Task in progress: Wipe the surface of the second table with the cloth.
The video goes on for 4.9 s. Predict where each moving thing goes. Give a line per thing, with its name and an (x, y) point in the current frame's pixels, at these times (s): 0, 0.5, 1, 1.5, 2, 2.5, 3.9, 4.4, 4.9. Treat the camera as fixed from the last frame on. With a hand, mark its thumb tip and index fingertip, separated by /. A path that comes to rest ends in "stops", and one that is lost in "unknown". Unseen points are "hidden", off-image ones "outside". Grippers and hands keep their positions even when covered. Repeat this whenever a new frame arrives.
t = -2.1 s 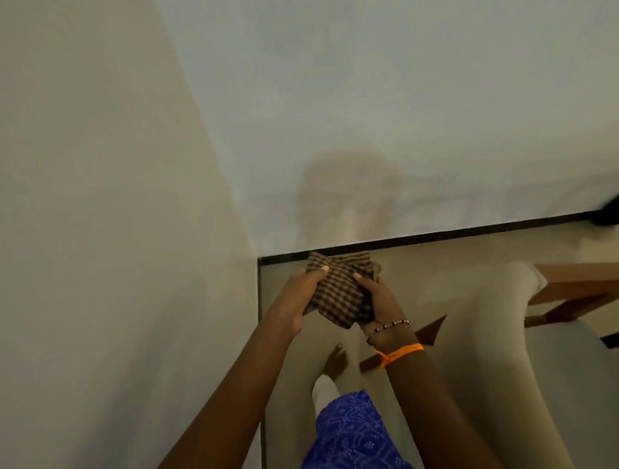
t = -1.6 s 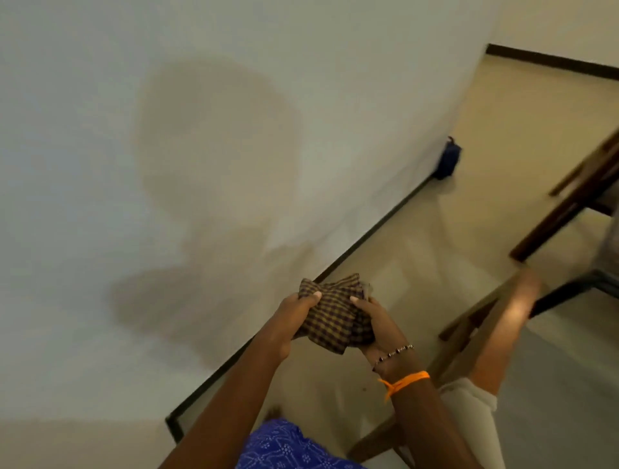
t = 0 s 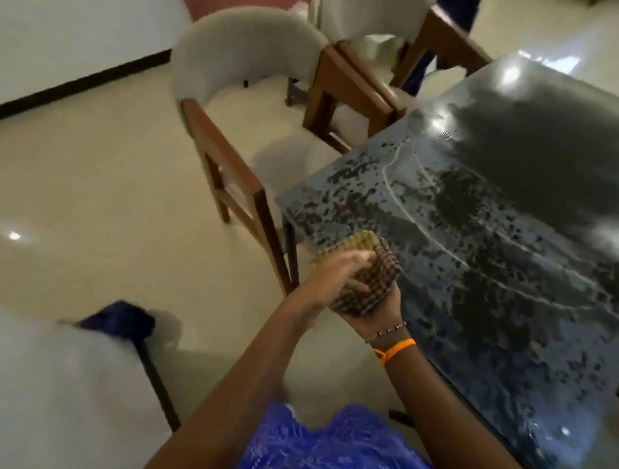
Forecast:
brown checkered cloth: (366, 271) (499, 170) (475, 173) (408, 134) (446, 103) (438, 107) (501, 193) outside outside
left hand: (365, 250)/(376, 251) (410, 170)/(417, 176) (404, 161)/(402, 155) (376, 140)/(376, 124) (393, 133)/(392, 115) (399, 131)/(394, 114) (459, 201)/(468, 165) (525, 262)/(542, 220) (516, 267)/(536, 226)
right hand: (383, 263)/(350, 251) (522, 157)/(502, 156) (454, 167)/(478, 161) (385, 143)/(394, 127) (430, 104)/(439, 92) (418, 108)/(431, 95) (477, 193)/(492, 178) outside (596, 297)/outside

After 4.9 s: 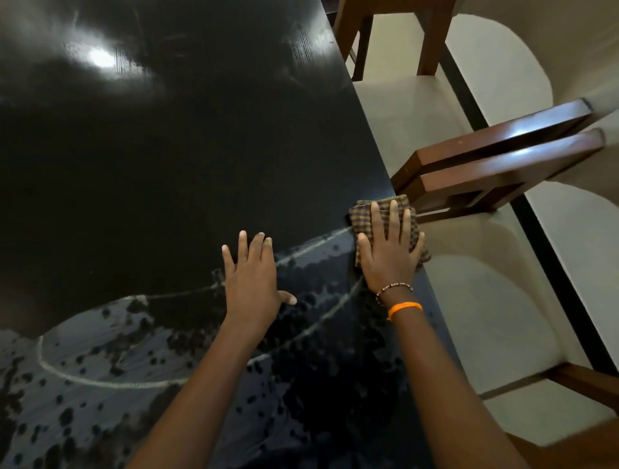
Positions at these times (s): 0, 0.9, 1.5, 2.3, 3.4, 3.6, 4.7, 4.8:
brown checkered cloth: (387, 230) (24, 301) outside (200, 315) (203, 364) (97, 409) (255, 334) (210, 337)
left hand: (297, 291)/(267, 230) outside outside outside outside outside (162, 467)/(134, 418) outside/(128, 420)
right hand: (363, 236)/(377, 205) outside outside (173, 331)/(182, 287) (164, 383)/(184, 325) (57, 443)/(60, 387) (219, 351)/(222, 308) (179, 368)/(170, 326)

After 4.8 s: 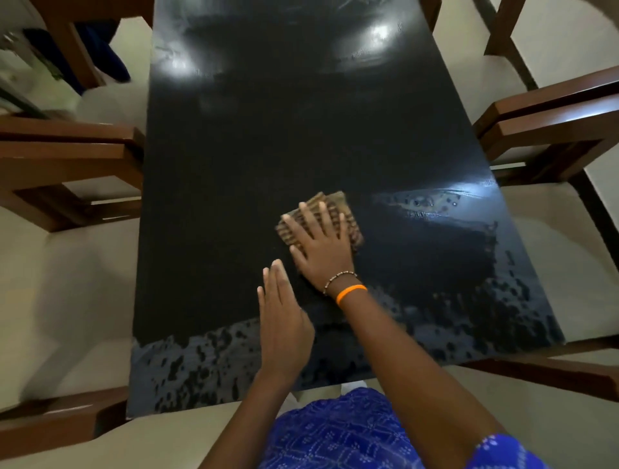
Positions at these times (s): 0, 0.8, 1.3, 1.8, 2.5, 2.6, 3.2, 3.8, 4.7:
brown checkered cloth: (319, 227) (491, 199) (501, 258) (280, 269) (150, 281) (149, 307) (254, 348) (288, 338) (519, 331)
left hand: (289, 306)/(273, 261) (406, 288)/(393, 252) (395, 296)/(384, 258) (231, 348)/(208, 314) (138, 422)/(122, 387) (137, 435)/(134, 399) (165, 437)/(176, 416) (192, 432)/(198, 399) (327, 414)/(334, 390)
right hand: (295, 248)/(289, 216) (471, 203)/(477, 174) (467, 260)/(478, 229) (253, 295)/(250, 257) (131, 313)/(114, 286) (130, 347)/(113, 318) (241, 379)/(229, 344) (255, 350)/(264, 309) (490, 345)/(491, 305)

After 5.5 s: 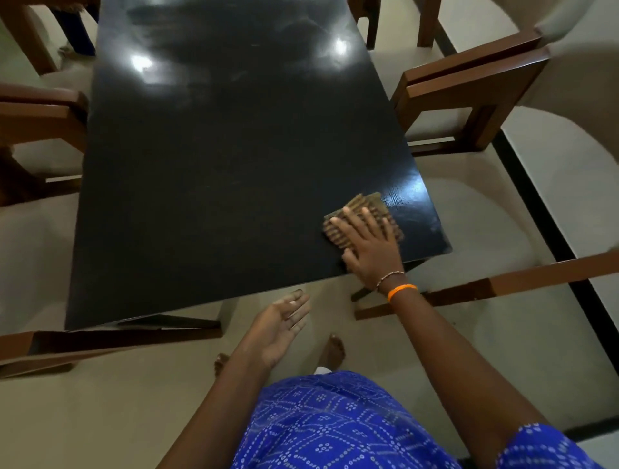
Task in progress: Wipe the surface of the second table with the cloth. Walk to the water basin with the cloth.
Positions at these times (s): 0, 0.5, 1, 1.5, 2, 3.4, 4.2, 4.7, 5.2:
brown checkered cloth: (363, 224) (430, 226) (443, 296) (363, 265) (141, 320) (304, 262) (467, 249) (536, 242) outside
left hand: (297, 305)/(304, 291) (335, 316)/(335, 298) (324, 317)/(325, 298) (219, 335)/(231, 320) (88, 371)/(106, 350) (218, 318)/(233, 298) (415, 289)/(422, 278) (548, 242)/(535, 241) outside
right hand: (348, 252)/(337, 221) (415, 241)/(418, 210) (459, 293)/(472, 276) (358, 261)/(388, 258) (130, 321)/(168, 305) (317, 297)/(305, 264) (470, 256)/(487, 230) (532, 252)/(573, 218) outside

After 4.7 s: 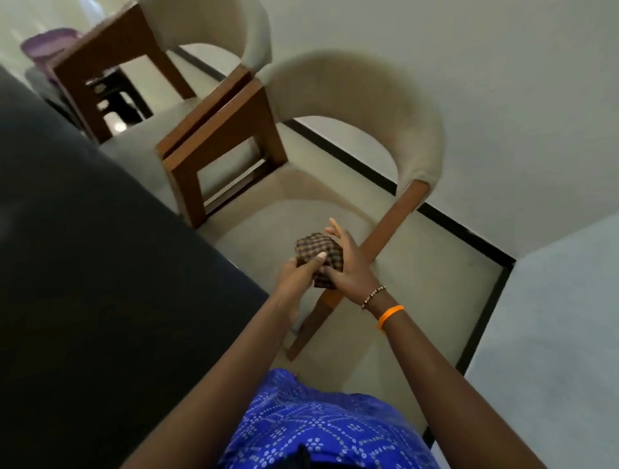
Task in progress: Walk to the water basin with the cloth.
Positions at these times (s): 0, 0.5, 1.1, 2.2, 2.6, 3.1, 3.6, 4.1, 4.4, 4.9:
brown checkered cloth: (320, 257) (423, 204) (489, 142) (401, 56) (323, 26) outside outside outside outside outside
left hand: (324, 256)/(323, 253) (428, 205)/(422, 205) (494, 119)/(498, 120) (396, 47)/(390, 53) (316, 16)/(307, 25) outside outside outside outside outside
right hand: (322, 268)/(331, 222) (420, 215)/(445, 175) (506, 134)/(485, 146) (402, 52)/(396, 48) (323, 22)/(317, 17) outside outside outside outside outside

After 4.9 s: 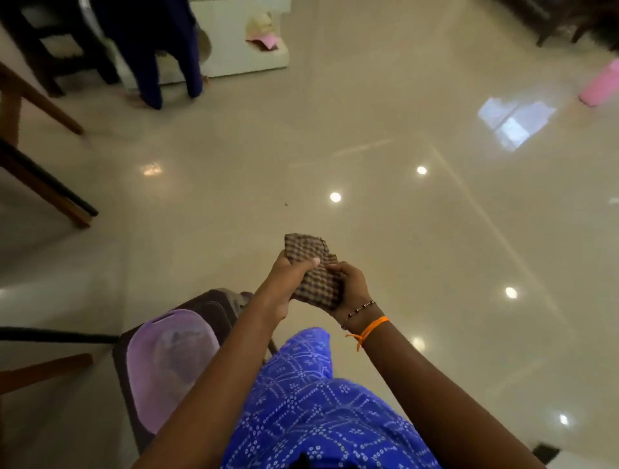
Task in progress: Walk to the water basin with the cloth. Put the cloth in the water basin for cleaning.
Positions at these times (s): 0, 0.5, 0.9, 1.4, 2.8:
brown checkered cloth: (313, 271) (227, 188) (113, 150) (19, 209) (175, 360)
left hand: (318, 258)/(311, 251) (217, 182)/(220, 178) (98, 150)/(101, 138) (11, 207)/outside (175, 347)/(172, 366)
right hand: (325, 268)/(308, 265) (235, 179)/(218, 183) (121, 148)/(114, 152) (33, 200)/(17, 213) (160, 358)/(166, 384)

